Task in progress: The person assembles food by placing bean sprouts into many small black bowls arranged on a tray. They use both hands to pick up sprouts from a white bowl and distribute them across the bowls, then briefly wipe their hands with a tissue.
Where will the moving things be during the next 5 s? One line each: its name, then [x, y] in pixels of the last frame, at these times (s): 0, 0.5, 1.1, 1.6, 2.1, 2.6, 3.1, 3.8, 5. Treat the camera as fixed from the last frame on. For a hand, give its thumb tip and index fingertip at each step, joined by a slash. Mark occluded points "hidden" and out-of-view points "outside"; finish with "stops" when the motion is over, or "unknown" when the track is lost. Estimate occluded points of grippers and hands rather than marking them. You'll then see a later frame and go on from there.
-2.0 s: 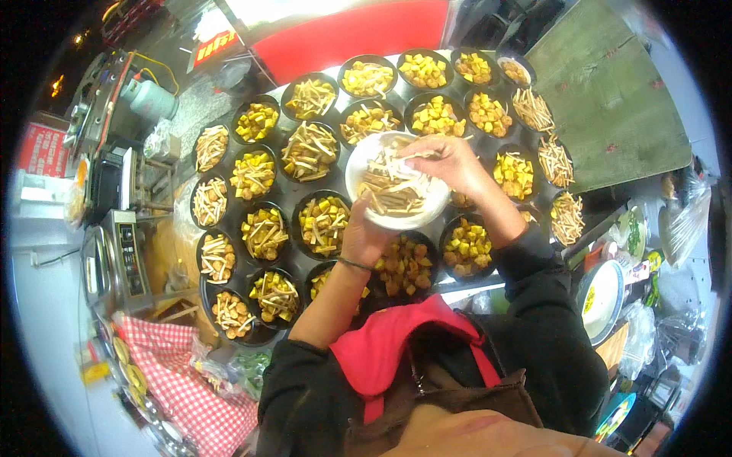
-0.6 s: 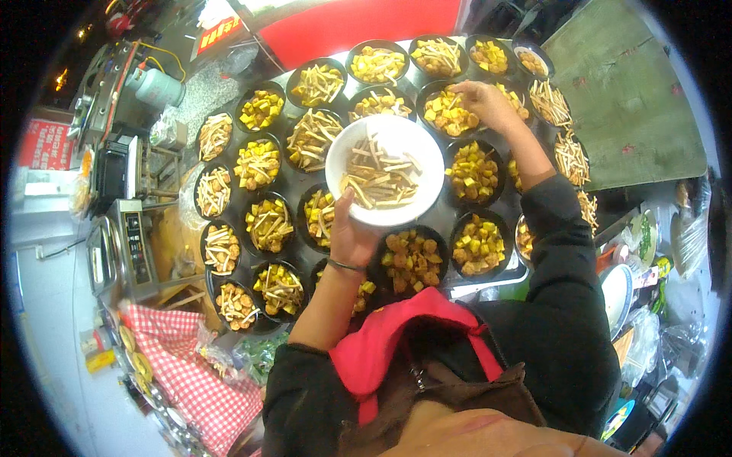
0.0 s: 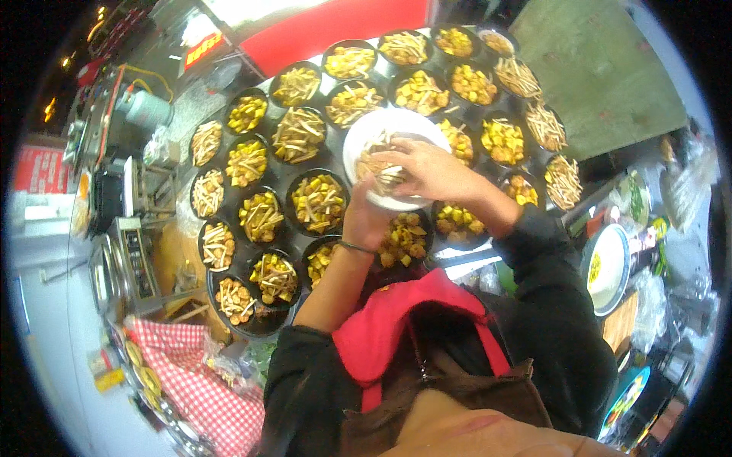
white bowl: [396, 158] [400, 157] [389, 157] [394, 158] [396, 157] [380, 160] [385, 161] [410, 163] [395, 153]
left hand: [364, 173]/[381, 156] [368, 171]/[387, 158] [359, 171]/[378, 158] [365, 171]/[383, 160] [366, 173]/[383, 158] [349, 179]/[367, 164] [353, 179]/[370, 163] [384, 179]/[398, 165] [368, 167]/[384, 152]
right hand: [398, 187]/[380, 157] [404, 166]/[394, 159] [430, 81]/[426, 72] [427, 67]/[427, 60] [422, 108]/[415, 100] [411, 105]/[410, 90] [436, 113]/[431, 98] [407, 185]/[398, 171] [433, 77]/[434, 71]

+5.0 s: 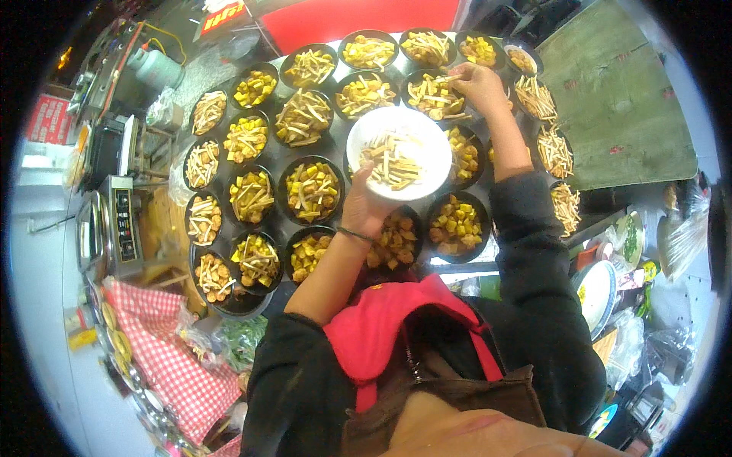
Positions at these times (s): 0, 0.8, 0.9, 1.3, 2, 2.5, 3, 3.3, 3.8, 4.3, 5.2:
white bowl: [399, 153] [382, 172] [390, 180] [407, 204] [392, 198] [379, 188] [371, 182] [364, 193] [390, 205] [417, 216] [312, 192]
handful of pale sprout sticks: hidden hidden hidden [401, 217] [458, 138] [467, 136] [480, 147] [464, 214] hidden hidden hidden
left hand: [369, 163]/[388, 150] [345, 184]/[370, 167] [355, 192]/[380, 173] [374, 215]/[397, 202] [357, 212]/[379, 193] [342, 204]/[362, 185] [333, 200]/[354, 180] [327, 212]/[347, 189] [356, 221]/[375, 200] [397, 239]/[402, 209] [278, 226]/[295, 194]
right hand: [452, 83]/[454, 77] [459, 157]/[459, 149] [440, 179]/[436, 163] [406, 230]/[393, 202] [456, 143]/[456, 134] [465, 139]/[466, 132] [471, 145]/[470, 140] [465, 221]/[461, 206] [472, 228]/[469, 214] [425, 225]/[423, 211] [458, 224]/[457, 211]

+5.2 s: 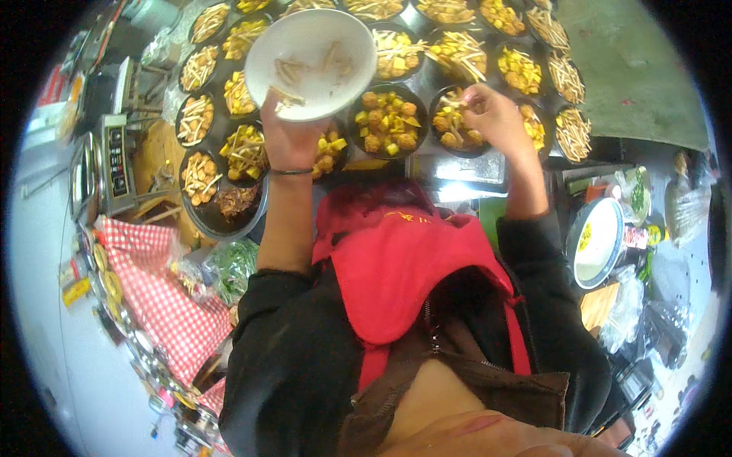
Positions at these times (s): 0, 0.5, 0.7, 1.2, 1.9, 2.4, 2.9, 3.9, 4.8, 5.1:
white bowl: [311, 65] [267, 101] [282, 105] [336, 114] [285, 76] [228, 103] [232, 145] [257, 116] [263, 130] [263, 131]
left hand: [271, 93]/[293, 71] [233, 133]/[255, 109] [246, 135]/[270, 115] [297, 135]/[326, 109] [274, 116]/[257, 82] [231, 137]/[208, 118] [210, 185]/[222, 158] [226, 158]/[243, 125] [234, 171]/[247, 141] [234, 173]/[246, 142]
right hand: [466, 112]/[464, 100] [407, 110]/[407, 104] [401, 102]/[397, 94] [335, 124]/[331, 92] [282, 117]/[278, 100] [317, 146]/[309, 138] [325, 145]/[318, 135] [605, 143]/[608, 140] [563, 135]/[571, 129] [575, 133]/[580, 130]

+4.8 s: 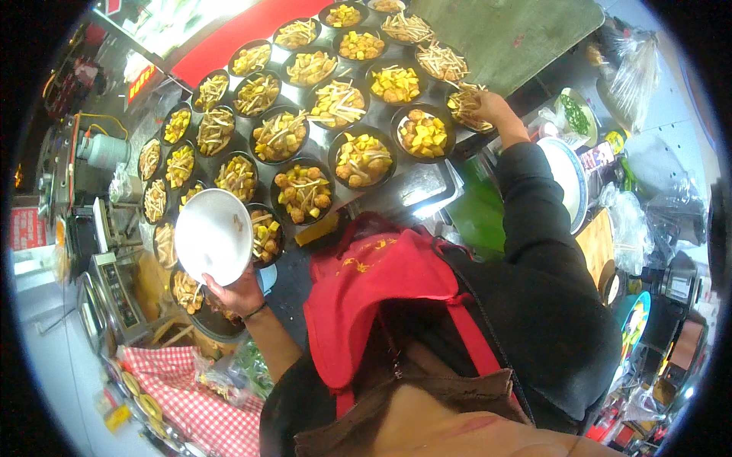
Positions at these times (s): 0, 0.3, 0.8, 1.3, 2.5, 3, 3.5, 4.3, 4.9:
white bowl: [214, 238] [214, 238] [209, 255] [200, 288] [195, 271] [190, 266] [202, 239] [210, 227] [218, 220]
handful of pale sprout sticks: [471, 103] [474, 99] [465, 83] [261, 214] [259, 233] [259, 233] [259, 233] hidden hidden
left hand: [203, 276]/[207, 249] [204, 277]/[206, 250] [205, 293]/[204, 268] [201, 321]/[199, 298] [193, 304]/[194, 283] [187, 300]/[189, 279] [193, 275]/[197, 253] [199, 264]/[203, 240] [205, 259]/[209, 235]
right hand: [471, 114]/[476, 104] [479, 105]/[484, 99] [461, 84]/[465, 79] [271, 221]/[270, 209] [234, 181]/[235, 170] [256, 147]/[259, 146] [315, 178]/[315, 176] [464, 115]/[468, 97] [471, 120]/[471, 90]

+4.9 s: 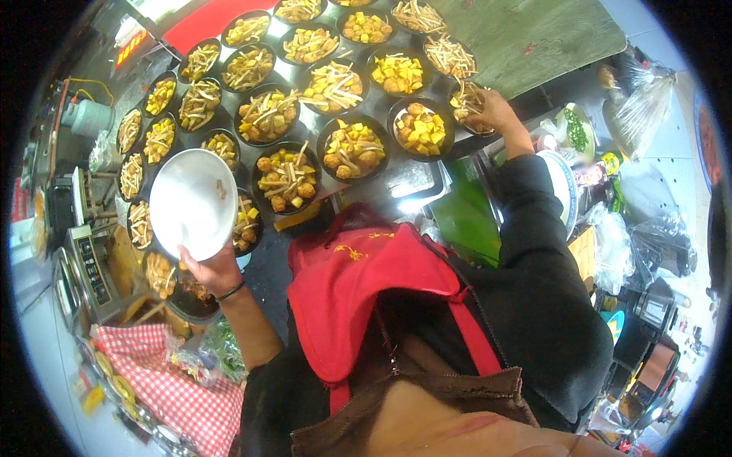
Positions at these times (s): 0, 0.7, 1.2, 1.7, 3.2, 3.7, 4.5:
white bowl: [194, 205] [197, 205] [193, 212] [187, 220] [200, 198] [204, 199] [210, 205]
handful of pale sprout sticks: [468, 103] [476, 108] [391, 62] [402, 66] [397, 71] stops
left hand: [179, 247]/[184, 219] [181, 249]/[186, 222] [180, 253]/[185, 226] [175, 259]/[180, 236] [183, 237]/[192, 212] [186, 239]/[194, 217] [196, 247]/[202, 224]
right hand: [470, 120]/[475, 89] [477, 106]/[481, 96] [399, 70]/[401, 58] [410, 59]/[417, 52] [485, 94]/[487, 89] [471, 83]/[478, 78] [446, 55]/[445, 44]

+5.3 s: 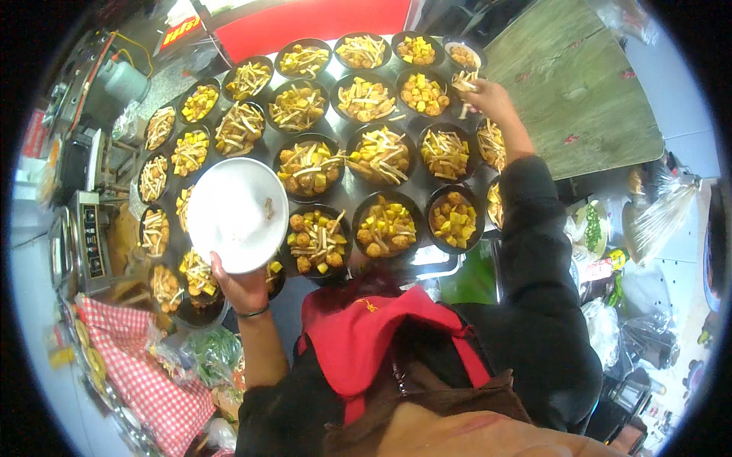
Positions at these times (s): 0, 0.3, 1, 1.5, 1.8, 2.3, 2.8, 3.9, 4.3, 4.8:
white bowl: [238, 216] [225, 211] [237, 209] [237, 210] [235, 213] [233, 209] [233, 211] [245, 212] [276, 183] [335, 51]
handful of pale sprout sticks: [464, 83] [430, 91] [422, 93] [422, 93] [422, 93] [422, 93] [422, 93] hidden hidden hidden
left hand: [211, 254]/[222, 227] [201, 250]/[212, 224] [212, 247]/[223, 222] [211, 249]/[222, 224] [211, 251]/[223, 226] [209, 247]/[222, 225] [209, 248]/[222, 224] [220, 247]/[230, 222] [248, 214]/[259, 194] [333, 82]/[301, 47]
right hand: [468, 99]/[470, 91] [445, 83]/[445, 79] [432, 85]/[434, 79] [436, 109]/[438, 106] [408, 92]/[412, 77] [414, 97]/[418, 79] [435, 112]/[436, 110] [372, 102]/[374, 95] [282, 194]/[274, 185] [358, 96]/[356, 91]

